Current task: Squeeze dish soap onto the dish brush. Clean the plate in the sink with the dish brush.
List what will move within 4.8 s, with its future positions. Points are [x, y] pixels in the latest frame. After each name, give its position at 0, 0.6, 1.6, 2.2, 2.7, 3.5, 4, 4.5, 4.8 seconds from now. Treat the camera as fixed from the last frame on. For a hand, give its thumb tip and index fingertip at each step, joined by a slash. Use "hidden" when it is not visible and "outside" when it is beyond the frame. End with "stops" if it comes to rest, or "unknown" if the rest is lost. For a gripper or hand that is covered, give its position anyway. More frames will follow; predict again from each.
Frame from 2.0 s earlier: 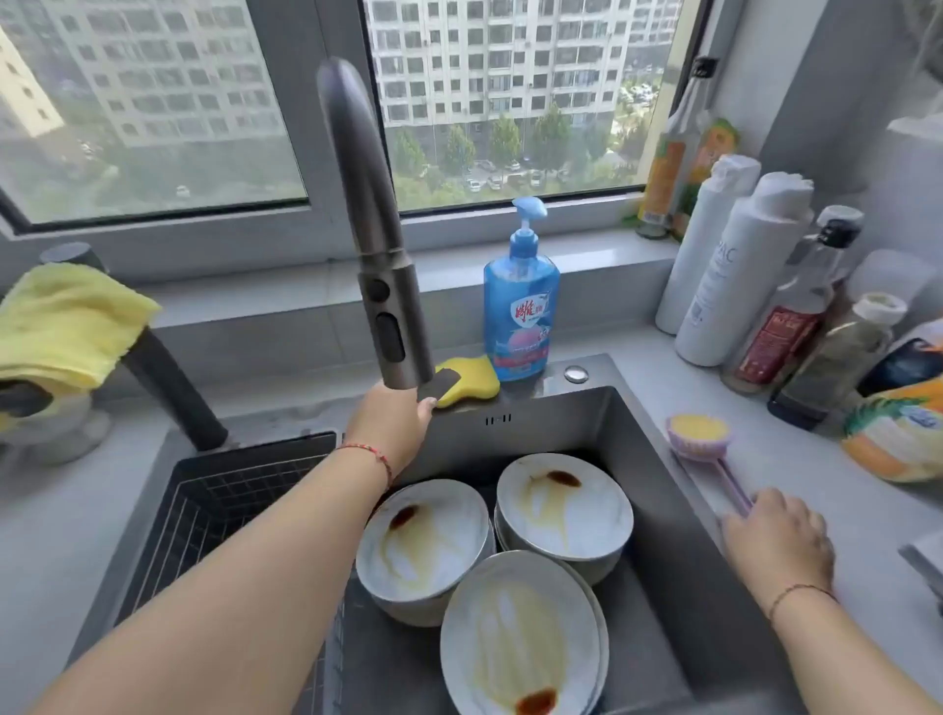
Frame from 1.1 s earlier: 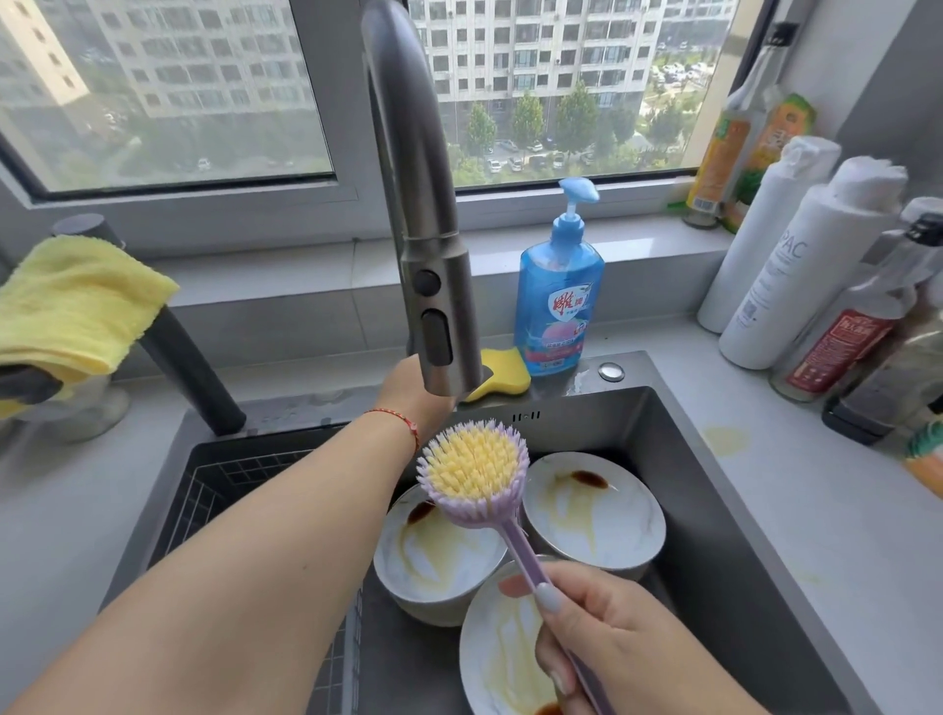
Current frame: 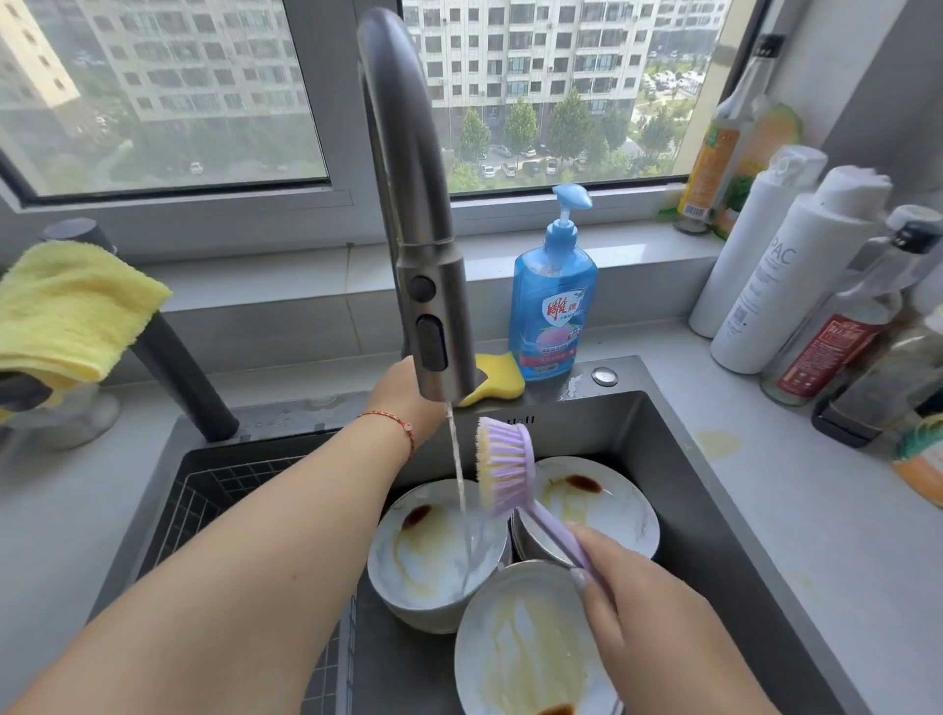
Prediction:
purple dish brush with yellow bristles: [548, 523] [642, 406] [614, 313] [609, 311] [606, 311] [611, 322] [630, 410] [677, 530] [677, 557]
right hand: [572, 563]/[548, 514] [635, 431]/[611, 407] [604, 328]/[586, 304] [601, 322]/[580, 302] [599, 319]/[578, 303] [606, 339]/[582, 314] [623, 431]/[594, 401] [677, 526]/[638, 522] [679, 556]/[643, 549]

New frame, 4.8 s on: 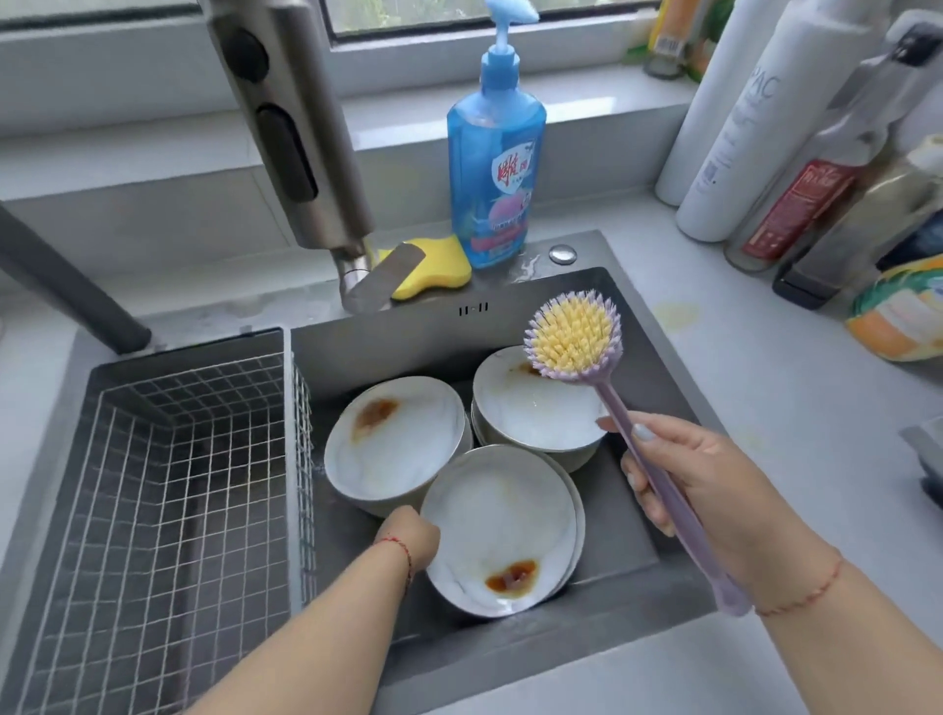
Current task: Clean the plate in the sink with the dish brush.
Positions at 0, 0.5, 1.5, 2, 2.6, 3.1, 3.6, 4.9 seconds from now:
purple dish brush with yellow bristles: [626, 425] [599, 434] [516, 486] [469, 479] [489, 465] [457, 466] [470, 458] [456, 547]
white plate with sauce stain: [395, 436] [394, 440] [466, 481] [465, 497] [458, 488] [458, 494] [456, 489] [437, 450]
left hand: [422, 528]/[421, 535] [398, 505]/[402, 497] [410, 540]/[406, 486] [367, 510]/[399, 487] [361, 507]/[397, 483] [362, 505]/[403, 485] [356, 507]/[393, 483] [333, 462]/[371, 452]
right hand: [629, 423]/[592, 420] [607, 431]/[573, 431] [526, 508]/[479, 457] [474, 485]/[462, 476] [503, 477]/[495, 472] [462, 468]/[453, 459] [473, 467]/[455, 438] [458, 537]/[461, 536]

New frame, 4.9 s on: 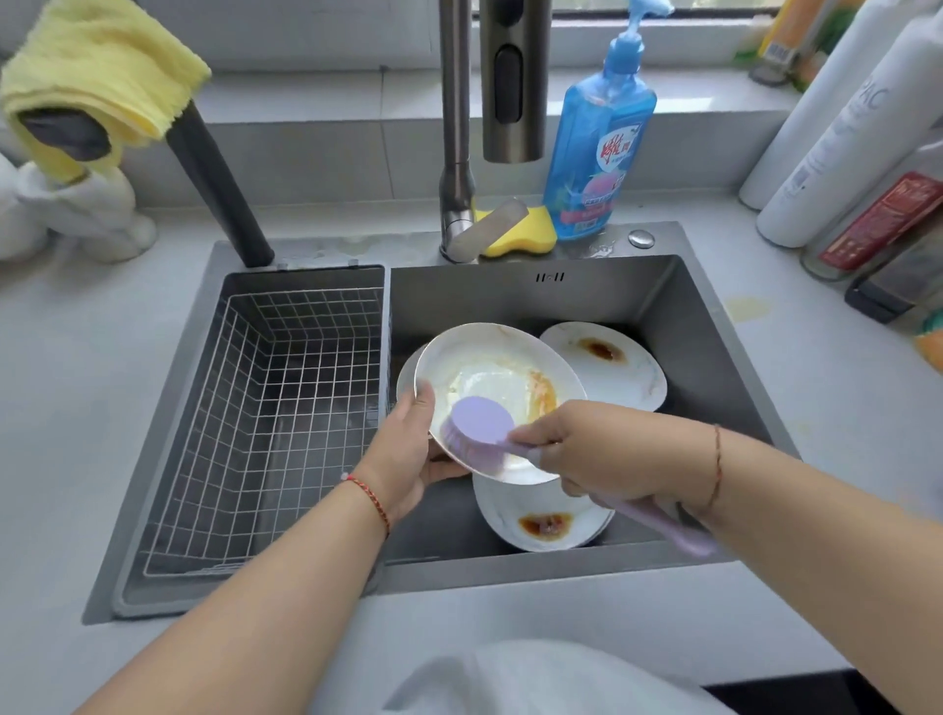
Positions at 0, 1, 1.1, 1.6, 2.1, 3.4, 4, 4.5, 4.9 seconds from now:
purple dish brush with yellow bristles: [530, 453] [602, 427] [582, 458] [559, 390] [604, 403] [615, 403] [606, 365] [548, 390] [575, 373]
white plate with sauce stain: [498, 398] [514, 403] [512, 396] [535, 424] [515, 396] [515, 384] [492, 399] stops
left hand: [427, 375]/[452, 379] [440, 375]/[467, 379] [438, 372]/[467, 377] [466, 386]/[495, 392] [445, 377]/[464, 371] [534, 510]/[520, 432] [494, 404]/[461, 388] [494, 404]/[465, 358] [488, 402]/[464, 370]
right hand: [537, 441]/[533, 448] [607, 427]/[602, 438] [586, 447]/[584, 464] [566, 391]/[552, 389] [609, 424]/[598, 404] [579, 395]/[585, 400] [602, 359]/[569, 328] [548, 385]/[502, 360] [567, 364]/[524, 358]

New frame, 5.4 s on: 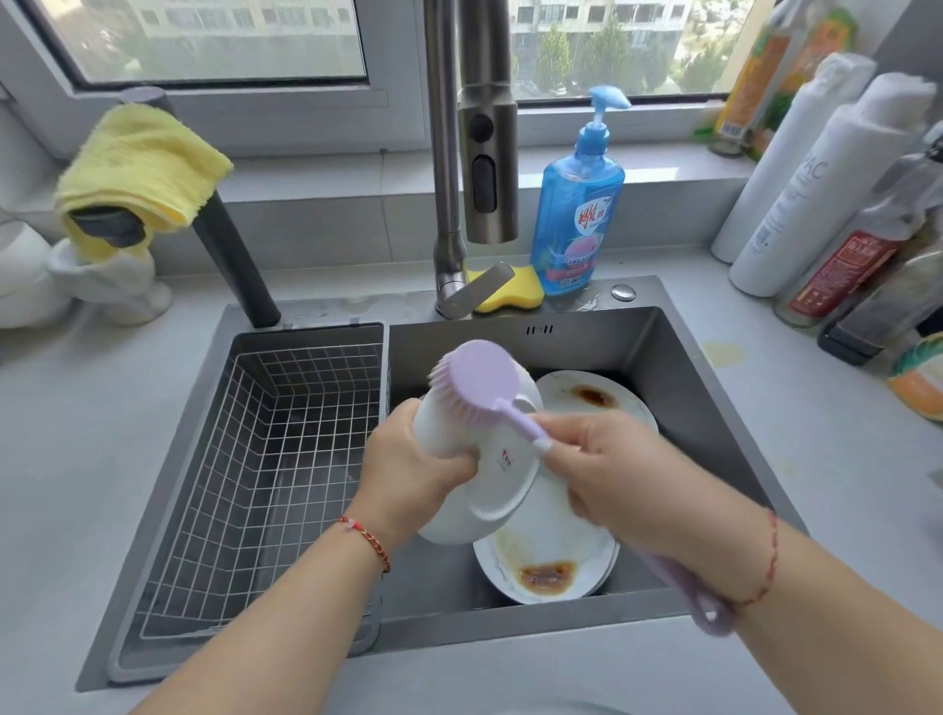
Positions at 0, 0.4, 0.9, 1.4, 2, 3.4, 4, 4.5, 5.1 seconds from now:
purple dish brush with yellow bristles: [538, 436] [598, 435] [599, 425] [602, 357] [526, 421] [587, 434] [591, 389] [624, 395] [583, 410]
white plate with sauce stain: [482, 453] [462, 423] [486, 432] [494, 423] [470, 430] [456, 389] [487, 443] [449, 411] [439, 413]
left hand: [483, 457]/[458, 421] [468, 434]/[429, 400] [466, 441]/[439, 393] [483, 435]/[445, 377] [467, 410]/[435, 390] [455, 404]/[411, 371] [475, 443]/[428, 393] [450, 434]/[407, 381] [438, 436]/[399, 393]
right hand: [535, 429]/[492, 422] [586, 433]/[577, 447] [541, 434]/[565, 421] [562, 425]/[571, 371] [529, 436]/[494, 389] [536, 416]/[557, 438] [547, 438]/[563, 387] [610, 392]/[592, 358] [570, 389]/[536, 367]

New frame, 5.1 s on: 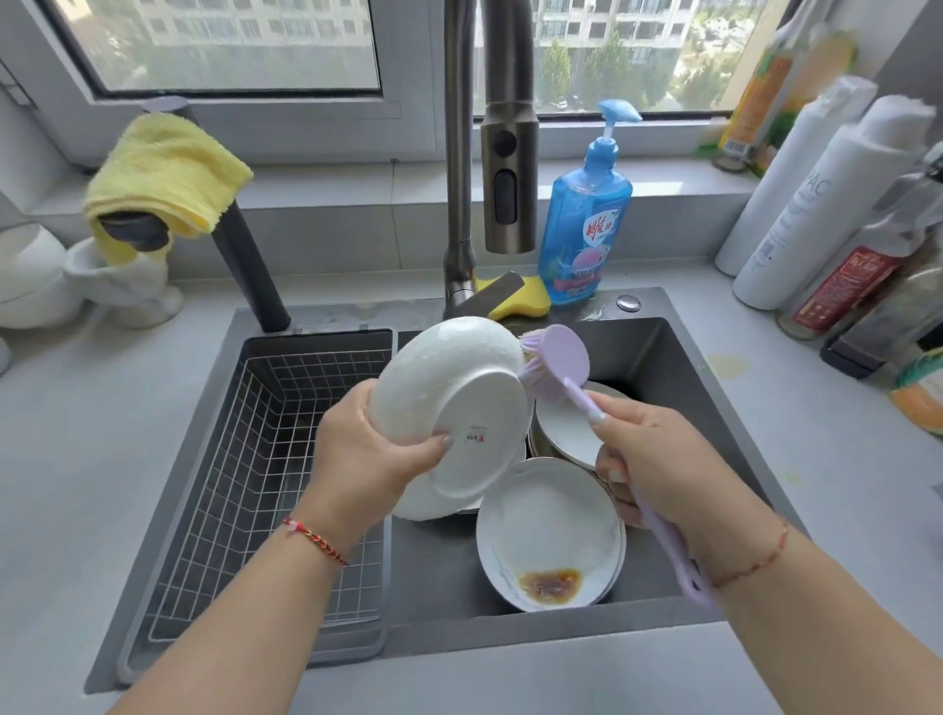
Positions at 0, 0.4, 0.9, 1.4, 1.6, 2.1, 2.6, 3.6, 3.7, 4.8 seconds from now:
purple dish brush with yellow bristles: [597, 417] [570, 415] [562, 463] [589, 373] [586, 369] [587, 434] [576, 419] [553, 398] [538, 444] [565, 445]
white plate with sauce stain: [452, 419] [451, 425] [466, 396] [484, 432] [480, 424] [429, 392] [419, 398] [420, 398] [398, 389] [354, 296]
left hand: [451, 442]/[414, 398] [459, 447]/[411, 400] [468, 428]/[413, 381] [469, 460]/[437, 386] [462, 453]/[437, 381] [428, 417]/[385, 369] [409, 413]/[375, 368] [392, 399]/[382, 359] [376, 392]/[358, 357] [344, 372]/[355, 344]
right hand: [584, 397]/[550, 374] [567, 407]/[530, 390] [519, 432]/[527, 446] [537, 432]/[572, 364] [533, 433]/[571, 359] [579, 421]/[553, 406] [572, 423]/[533, 412] [557, 401]/[544, 399] [543, 451]/[511, 444] [569, 470]/[546, 426]

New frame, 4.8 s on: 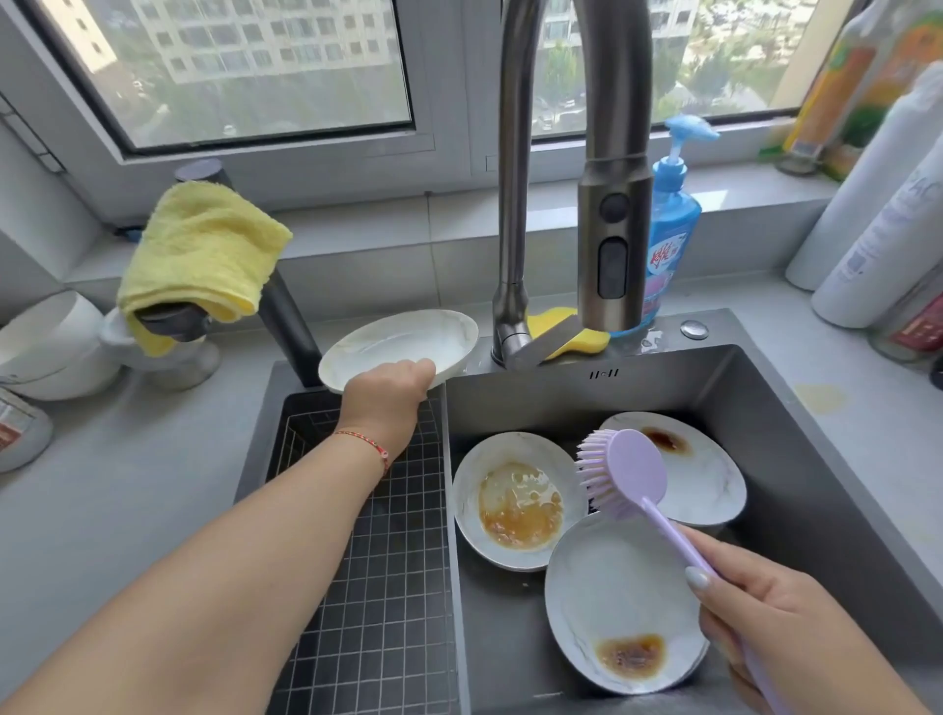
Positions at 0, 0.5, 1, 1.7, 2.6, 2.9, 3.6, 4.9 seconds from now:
purple dish brush with yellow bristles: [678, 541] [686, 539] [729, 544] [813, 558] [818, 563] [801, 590] [667, 533] [694, 602]
white plate with sauce stain: [626, 601] [626, 601] [626, 601] [626, 601] [626, 604] [632, 598] [621, 554] [585, 541]
left hand: [392, 429]/[404, 402] [451, 386]/[429, 393] [465, 382]/[440, 383] [551, 566]/[562, 556] [573, 550]/[582, 555] [554, 531]/[574, 536] [529, 512]/[553, 503] [498, 506]/[520, 501]
right hand: [683, 569]/[653, 520] [690, 560]/[660, 509] [729, 561]/[698, 509] [812, 571]/[782, 518] [815, 574]/[781, 525] [799, 602]/[760, 555] [677, 530]/[653, 519] [700, 601]/[680, 599]

